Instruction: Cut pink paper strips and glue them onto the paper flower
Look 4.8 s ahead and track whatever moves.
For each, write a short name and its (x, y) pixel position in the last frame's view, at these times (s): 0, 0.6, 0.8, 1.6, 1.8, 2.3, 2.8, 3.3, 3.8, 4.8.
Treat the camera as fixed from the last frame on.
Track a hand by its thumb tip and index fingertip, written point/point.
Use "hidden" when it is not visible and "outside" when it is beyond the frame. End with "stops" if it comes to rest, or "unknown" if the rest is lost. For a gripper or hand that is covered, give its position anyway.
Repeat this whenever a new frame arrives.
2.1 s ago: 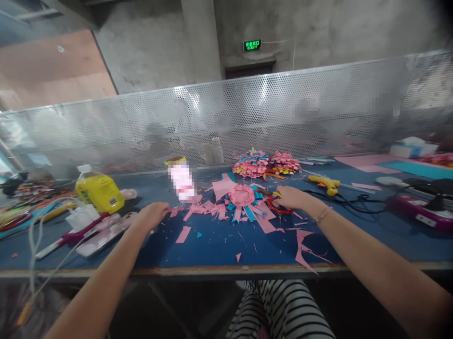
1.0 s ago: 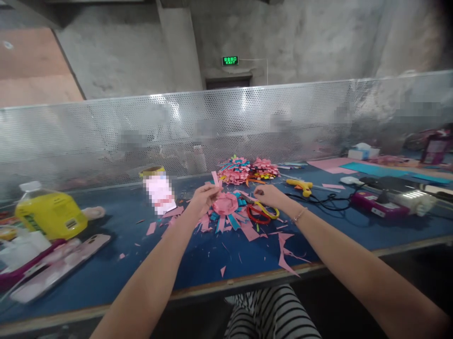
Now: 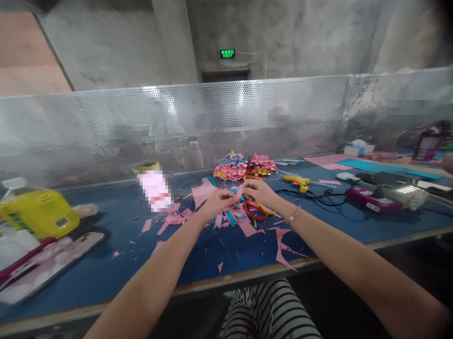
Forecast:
small pink paper strip: (239, 192) (236, 190) (231, 186) (228, 185) (225, 183) (232, 188) stops
yellow hot glue gun: (297, 182) (297, 182) (297, 182) (287, 168) (273, 160) (262, 169) (261, 170) (260, 170) (260, 170) (263, 167)
left hand: (240, 200)/(238, 202) (235, 196)/(233, 198) (230, 193)/(228, 195) (229, 192)/(225, 191) (229, 191)/(226, 191) (234, 196)/(231, 197) (234, 196)/(231, 197) (234, 196)/(232, 197) (234, 195)/(231, 196) (233, 196)/(228, 195)
right hand: (244, 190)/(243, 193) (246, 188)/(244, 192) (275, 177)/(275, 179) (288, 175)/(289, 171) (272, 170)/(277, 165) (260, 180)/(265, 167) (262, 180)/(265, 171) (263, 179)/(265, 172) (263, 179)/(265, 170) (265, 177)/(269, 168)

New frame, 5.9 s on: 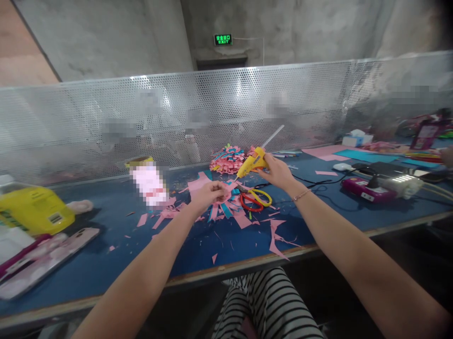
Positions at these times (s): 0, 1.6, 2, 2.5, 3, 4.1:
small pink paper strip: (231, 186) (226, 180) (228, 178) (241, 173) (246, 170) (246, 170)
yellow hot glue gun: (253, 162) (276, 174) (286, 179) stops
notched pink paper sheet: (197, 183) (197, 183) (197, 183) (197, 183) (195, 181) (182, 182)
left hand: (230, 193)/(224, 192) (224, 186)/(220, 186) (227, 185)/(223, 185) (219, 188)/(216, 184) (196, 180)/(196, 176) (211, 195)/(206, 198)
right hand: (258, 170)/(261, 163) (277, 178)/(279, 174) (234, 182)/(235, 183) (238, 178)/(241, 179) (245, 175)/(247, 174) (245, 175)/(248, 175)

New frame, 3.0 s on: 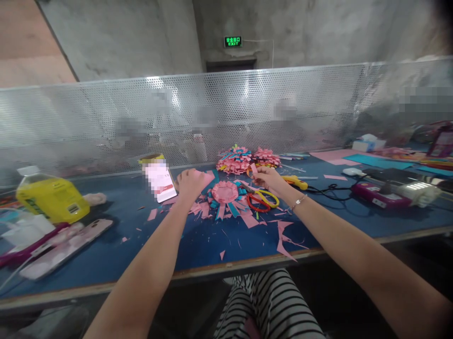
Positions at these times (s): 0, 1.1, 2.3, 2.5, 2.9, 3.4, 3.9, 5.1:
pink and blue paper flower: (225, 194) (226, 194) (232, 177) (236, 176) (244, 177) (242, 177) (243, 177) (245, 164)
notched pink paper sheet: (205, 179) (191, 179) stops
left hand: (205, 178)/(204, 174) (217, 194)/(213, 196) (218, 178)/(211, 175) (220, 179)/(214, 175) (224, 180)/(216, 175) (225, 179)/(217, 175) (225, 179)/(217, 175) (216, 180)/(222, 177)
right hand: (253, 175)/(254, 175) (253, 175)/(255, 175) (256, 172)/(256, 169) (256, 170)/(258, 167) (252, 177)/(253, 172) (256, 175)/(255, 166) (255, 172)/(254, 166) (252, 184)/(247, 170)

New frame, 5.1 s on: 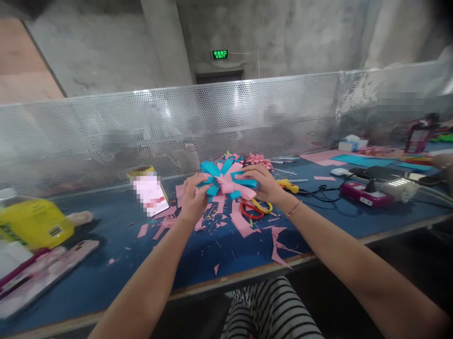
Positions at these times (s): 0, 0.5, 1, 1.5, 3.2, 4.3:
pink and blue paper flower: (225, 180) (227, 183) (227, 183) (223, 181) (225, 206) (225, 208)
left hand: (208, 190)/(214, 187) (213, 192)/(217, 189) (211, 192)/(217, 190) (211, 184)/(205, 182) (193, 205)/(192, 201) (197, 203)/(188, 199)
right hand: (245, 192)/(239, 178) (244, 194)/(238, 183) (242, 197)/(238, 184) (243, 184)/(244, 173) (239, 200)/(239, 200) (252, 205)/(254, 196)

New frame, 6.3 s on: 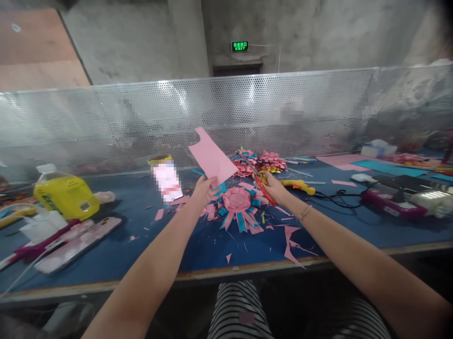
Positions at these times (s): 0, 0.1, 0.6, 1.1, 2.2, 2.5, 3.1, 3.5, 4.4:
notched pink paper sheet: (212, 158) (214, 159) (205, 154) (204, 150) (206, 150) (205, 150) (208, 154) (211, 154) (218, 150)
left hand: (218, 178)/(210, 177) (220, 179)/(214, 177) (220, 179)/(214, 177) (224, 180)/(220, 176) (223, 179)/(220, 174) (222, 179)/(219, 174) (219, 174)/(219, 174) (222, 175)/(220, 176) (224, 174)/(220, 179)
right hand: (255, 182)/(257, 175) (254, 183)/(256, 176) (252, 187)/(252, 179) (251, 189)/(249, 182) (251, 188)/(249, 183) (250, 188)/(250, 184) (249, 189)/(250, 186) (248, 187)/(249, 188) unknown

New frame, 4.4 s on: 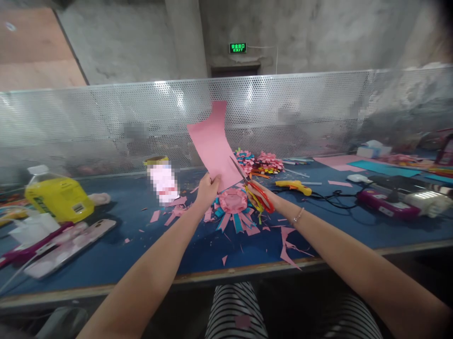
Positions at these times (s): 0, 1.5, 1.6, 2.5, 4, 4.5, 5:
notched pink paper sheet: (214, 151) (219, 148) (218, 149) (217, 159) (224, 153) (221, 160) (220, 156)
left hand: (220, 175)/(217, 180) (222, 177)/(222, 180) (222, 178)/(222, 180) (220, 175)/(220, 181) (225, 180)/(225, 187) (221, 173)/(224, 178) (223, 175)/(222, 186)

